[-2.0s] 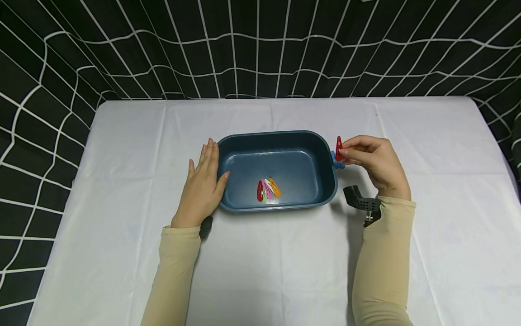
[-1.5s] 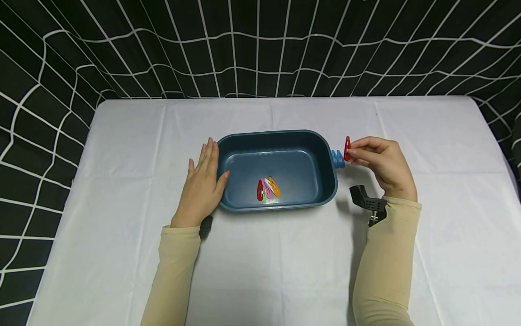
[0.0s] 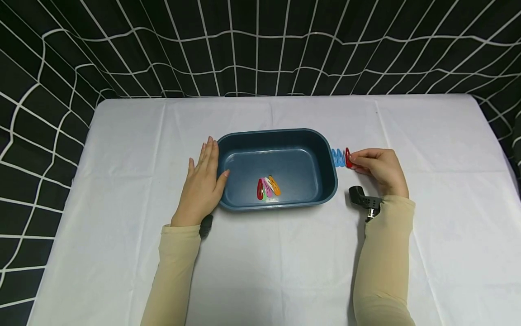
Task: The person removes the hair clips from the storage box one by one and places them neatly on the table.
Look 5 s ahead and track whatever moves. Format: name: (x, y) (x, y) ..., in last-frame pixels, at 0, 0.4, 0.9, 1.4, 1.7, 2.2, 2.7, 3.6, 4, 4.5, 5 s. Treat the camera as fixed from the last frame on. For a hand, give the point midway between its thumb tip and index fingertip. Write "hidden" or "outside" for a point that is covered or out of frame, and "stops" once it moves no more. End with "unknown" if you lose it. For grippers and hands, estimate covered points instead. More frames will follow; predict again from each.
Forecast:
right hand: (353, 159) (350, 159) (354, 158) (352, 158) (352, 158) (351, 158) (351, 158) (353, 157) (354, 156) (357, 152) (339, 147)

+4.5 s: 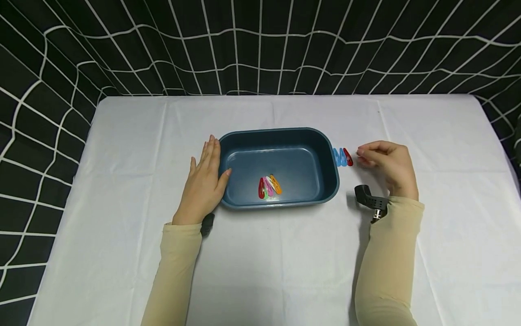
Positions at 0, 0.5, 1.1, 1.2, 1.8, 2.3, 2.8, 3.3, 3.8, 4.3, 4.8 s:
red hair clip: (261, 188) (261, 188) (261, 188) (261, 188) (261, 188) (262, 188) (257, 189) (251, 194) (248, 197) (249, 196) (260, 180)
right hand: (359, 151) (341, 147) (305, 154) (298, 156) (275, 174) (278, 183) (271, 182) (264, 188) (260, 200) (267, 191) (278, 177)

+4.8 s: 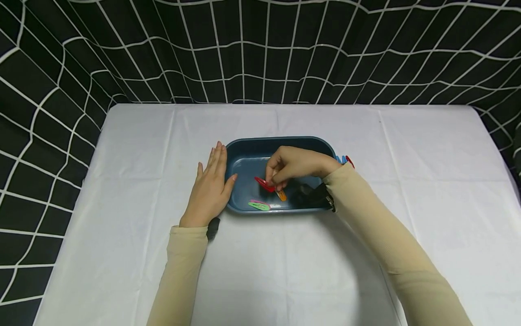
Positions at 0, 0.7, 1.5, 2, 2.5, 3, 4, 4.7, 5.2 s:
red hair clip: (265, 185) (283, 173) (304, 167) (316, 162) (333, 155) (355, 150) (367, 154) (361, 162) (357, 164)
right hand: (282, 182) (298, 173) (316, 170) (325, 166) (340, 161) (359, 156) (372, 158) (365, 164) (361, 166)

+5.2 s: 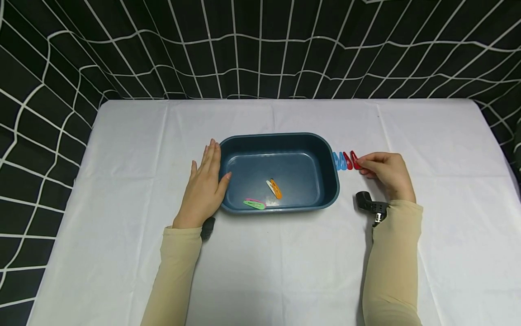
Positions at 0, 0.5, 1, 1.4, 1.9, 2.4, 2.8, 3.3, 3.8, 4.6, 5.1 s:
right hand: (359, 162) (360, 162) (358, 163) (359, 163) (360, 162) (361, 162) (363, 161) (367, 155) (348, 153) (284, 172) (273, 188)

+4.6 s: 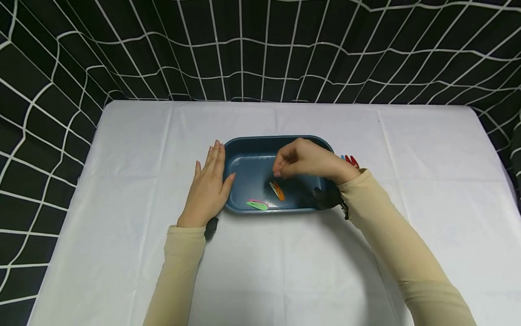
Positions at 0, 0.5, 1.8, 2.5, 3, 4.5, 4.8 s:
green hair clip: (258, 206) (258, 206) hidden hidden (278, 178) (276, 181) (276, 182)
pink hair clip: (257, 202) (257, 202) hidden (271, 186) (276, 191) stops
right hand: (288, 173) (276, 189) (271, 206) (287, 185) (293, 177) (292, 182) (291, 182)

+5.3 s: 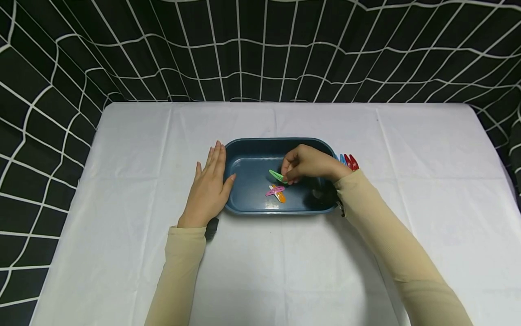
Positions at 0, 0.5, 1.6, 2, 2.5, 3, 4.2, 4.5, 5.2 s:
green hair clip: (278, 177) (285, 167) (314, 157) (326, 153) (352, 146) (362, 147) (362, 159) (361, 162) (359, 162)
right hand: (293, 177) (302, 168) (324, 163) (334, 159) (357, 153) (366, 153) (367, 162) (367, 164) (366, 166)

